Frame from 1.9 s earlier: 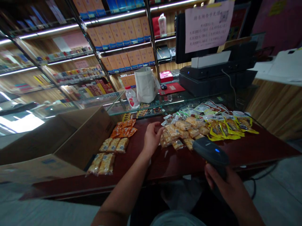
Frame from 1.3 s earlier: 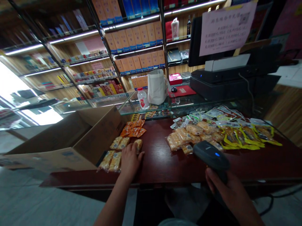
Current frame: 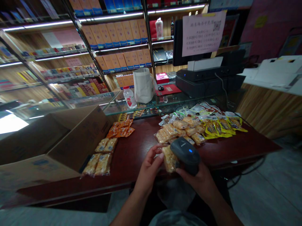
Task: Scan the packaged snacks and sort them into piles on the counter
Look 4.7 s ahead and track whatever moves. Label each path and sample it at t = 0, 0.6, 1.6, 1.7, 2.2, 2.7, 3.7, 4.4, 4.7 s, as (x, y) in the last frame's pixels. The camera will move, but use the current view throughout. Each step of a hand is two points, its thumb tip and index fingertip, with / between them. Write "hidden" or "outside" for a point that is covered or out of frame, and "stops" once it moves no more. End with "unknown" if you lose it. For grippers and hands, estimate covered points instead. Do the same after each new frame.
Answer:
black handheld barcode scanner: (185, 154) (184, 156) (180, 159) (180, 159) (184, 156) (201, 150) hidden hidden (187, 155)
clear-wrapped golden pastry pack: (170, 159) (169, 166) (150, 144) (150, 144) (155, 141) (170, 124) (173, 124) stops
clear-wrapped golden pastry pack: (111, 145) (111, 145) (111, 145) (111, 145) (111, 145) (111, 145) hidden (125, 142) (151, 149)
left hand: (163, 154)/(161, 145) (163, 157)/(163, 149) (138, 146)/(138, 146) (138, 146)/(138, 146) (143, 142)/(143, 143) (161, 121)/(159, 122) (120, 142)/(115, 141) (126, 147)/(121, 137) (151, 150)/(149, 147)
right hand: (177, 168)/(181, 159) (176, 170)/(179, 163) (178, 173)/(181, 175) (178, 172)/(181, 174) (181, 168)/(181, 169) (199, 159)/(200, 170) unknown

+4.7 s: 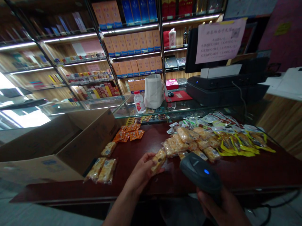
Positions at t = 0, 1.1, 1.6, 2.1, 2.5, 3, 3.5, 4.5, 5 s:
black handheld barcode scanner: (201, 173) (193, 167) (197, 159) (192, 169) (188, 172) (192, 172) (212, 172) (261, 173) (215, 169)
clear-wrapped golden pastry pack: (159, 160) (177, 178) (175, 167) (160, 150) (158, 150) (166, 150) (198, 164) (236, 173) (236, 173)
left hand: (159, 161)/(156, 157) (170, 169)/(170, 163) (164, 162)/(160, 163) (148, 153)/(146, 152) (147, 153)/(146, 152) (153, 152)/(151, 150) (184, 159)/(184, 158) (210, 168)/(212, 162) (110, 178)/(102, 173)
right hand: (196, 190)/(198, 192) (182, 187)/(185, 173) (189, 177)/(192, 176) (189, 184)/(189, 178) (185, 188)/(184, 172) (190, 187)/(188, 174) unknown

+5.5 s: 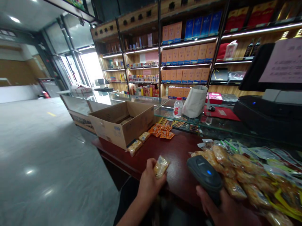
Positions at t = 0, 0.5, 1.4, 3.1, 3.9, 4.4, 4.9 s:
black handheld barcode scanner: (205, 174) (227, 192) (241, 204) (249, 200) (260, 216) hidden hidden
clear-wrapped golden pastry pack: (161, 166) (199, 216) (188, 179) (193, 156) (204, 180) stops
clear-wrapped golden pastry pack: (134, 148) (134, 148) (134, 148) (134, 148) (134, 148) (145, 151) (178, 170)
left hand: (163, 173)/(158, 165) outside/(192, 203) (183, 186)/(179, 174) (188, 149)/(188, 146) (162, 152)/(160, 150) (147, 153)/(143, 147) (182, 164)/(174, 151)
right hand: (199, 185)/(200, 190) (209, 205)/(214, 198) (225, 213)/(226, 221) (234, 205)/(232, 219) outside unknown

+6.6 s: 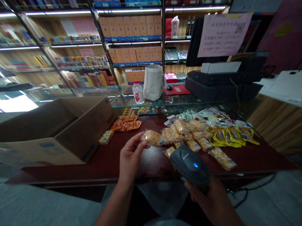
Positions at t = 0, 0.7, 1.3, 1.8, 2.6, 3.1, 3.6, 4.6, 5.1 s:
black handheld barcode scanner: (190, 165) (224, 158) (234, 159) (227, 160) (209, 161) (194, 164) (193, 162) (237, 164) (263, 165)
clear-wrapped golden pastry pack: (154, 138) (177, 147) (193, 157) (193, 162) stops
clear-wrapped golden pastry pack: (106, 137) (106, 137) (106, 137) (106, 137) (120, 149) (145, 149) (155, 143) (185, 143) (212, 155)
left hand: (147, 141)/(144, 132) (172, 144)/(168, 139) (184, 151)/(180, 149) (137, 138)/(135, 135) (126, 144)/(117, 143) (142, 144)/(142, 141) (150, 145)/(145, 139) (179, 145)/(173, 140) (204, 151)/(199, 146)
right hand: (184, 180)/(186, 179) (213, 169)/(221, 187) (221, 168)/(226, 186) (216, 172)/(222, 191) (200, 174)/(207, 186) (187, 177)/(194, 184) (187, 175)/(189, 175) unknown

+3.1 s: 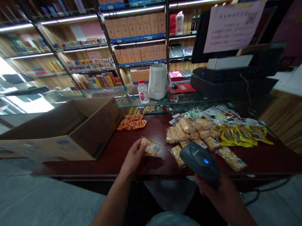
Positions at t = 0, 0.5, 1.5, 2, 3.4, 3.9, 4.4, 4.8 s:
black handheld barcode scanner: (200, 163) (199, 161) (246, 164) (277, 166) hidden (178, 130) (173, 132) (167, 133)
clear-wrapped golden pastry pack: (151, 147) (160, 141) (191, 141) (218, 155) hidden hidden (207, 155) (207, 155)
small orange snack packet: hidden hidden hidden hidden (135, 126) (138, 122) (143, 121) (148, 123)
left hand: (148, 142)/(147, 140) (155, 143)/(151, 137) (184, 143)/(178, 138) (210, 150)/(206, 145) (140, 128)/(136, 122) (141, 127)/(139, 121) (143, 121)/(141, 124) (150, 128)/(146, 128)
right hand: (193, 175)/(200, 183) (193, 173)/(194, 173) unknown

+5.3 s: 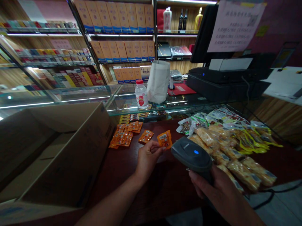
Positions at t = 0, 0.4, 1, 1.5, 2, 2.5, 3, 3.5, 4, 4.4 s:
black handheld barcode scanner: (192, 156) (198, 156) (233, 148) (222, 145) (201, 142) (189, 144) (189, 144) (193, 145) (196, 145) (212, 139)
small orange snack packet: (165, 140) (164, 139) (170, 126) stops
small orange snack packet: (146, 137) (146, 137) (146, 137) (146, 136) (149, 136) (157, 135) (158, 135) (159, 135) (159, 134) (164, 135)
left hand: (167, 148)/(160, 148) (165, 147)/(159, 148) (173, 127)/(168, 126) (146, 136)/(144, 135) (151, 140)/(147, 139) (157, 142)/(152, 143) (158, 143)/(155, 144) (158, 142)/(156, 144) (157, 142)/(153, 143) (164, 139)/(160, 141)
right hand: (189, 170)/(196, 185) (197, 171)/(208, 190) (228, 162)/(230, 174) (220, 160)/(222, 172) (198, 155)/(201, 163) (187, 156)/(190, 167) (188, 156)/(191, 167) (191, 156)/(194, 169) (195, 156)/(199, 171) (209, 150)/(210, 165)

